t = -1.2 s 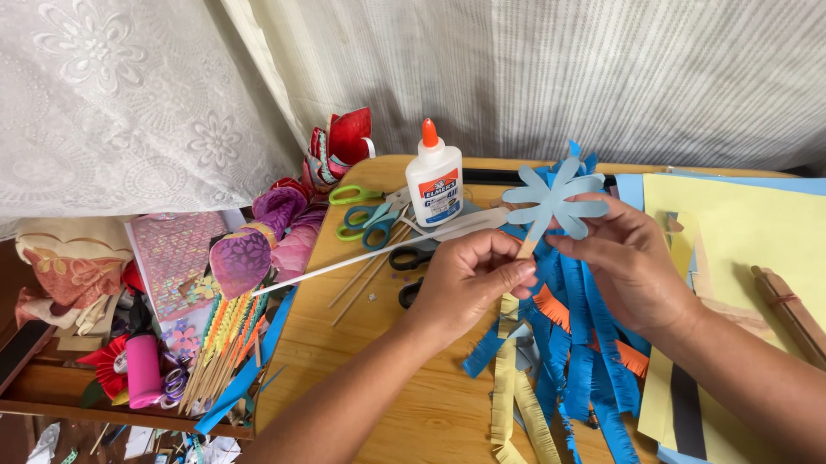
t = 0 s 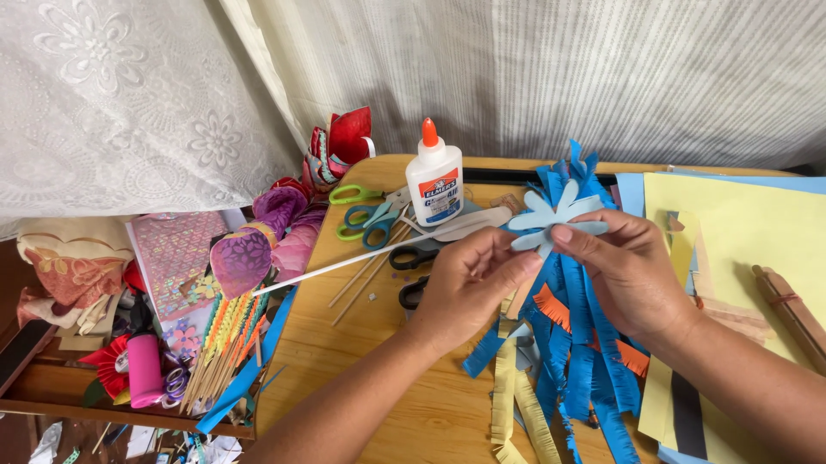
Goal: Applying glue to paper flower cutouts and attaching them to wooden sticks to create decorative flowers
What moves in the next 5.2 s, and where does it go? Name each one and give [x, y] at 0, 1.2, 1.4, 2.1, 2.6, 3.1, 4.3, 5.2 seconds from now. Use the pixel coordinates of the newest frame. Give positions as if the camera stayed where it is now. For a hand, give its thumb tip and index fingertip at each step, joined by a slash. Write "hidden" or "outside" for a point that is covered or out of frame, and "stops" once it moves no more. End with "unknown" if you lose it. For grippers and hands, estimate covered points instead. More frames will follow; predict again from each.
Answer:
light blue paper flower on a wooden stick: [555, 220] [534, 236] [533, 236] [533, 245] [526, 257] [507, 234] [501, 255] [524, 237]
left hand: [536, 262]/[534, 262] [527, 258]/[521, 262] [528, 259]/[509, 274] [527, 257]/[521, 263] [530, 263]/[523, 258] [506, 236]/[491, 236] [496, 233]/[484, 241] [398, 200]/[377, 163]
right hand: [561, 236]/[559, 229] [565, 231]/[562, 220] [568, 230]/[566, 224] [549, 245]/[550, 241] [559, 240]/[546, 238] [516, 280]/[512, 276] [524, 277]/[513, 268] [537, 252]/[528, 238]

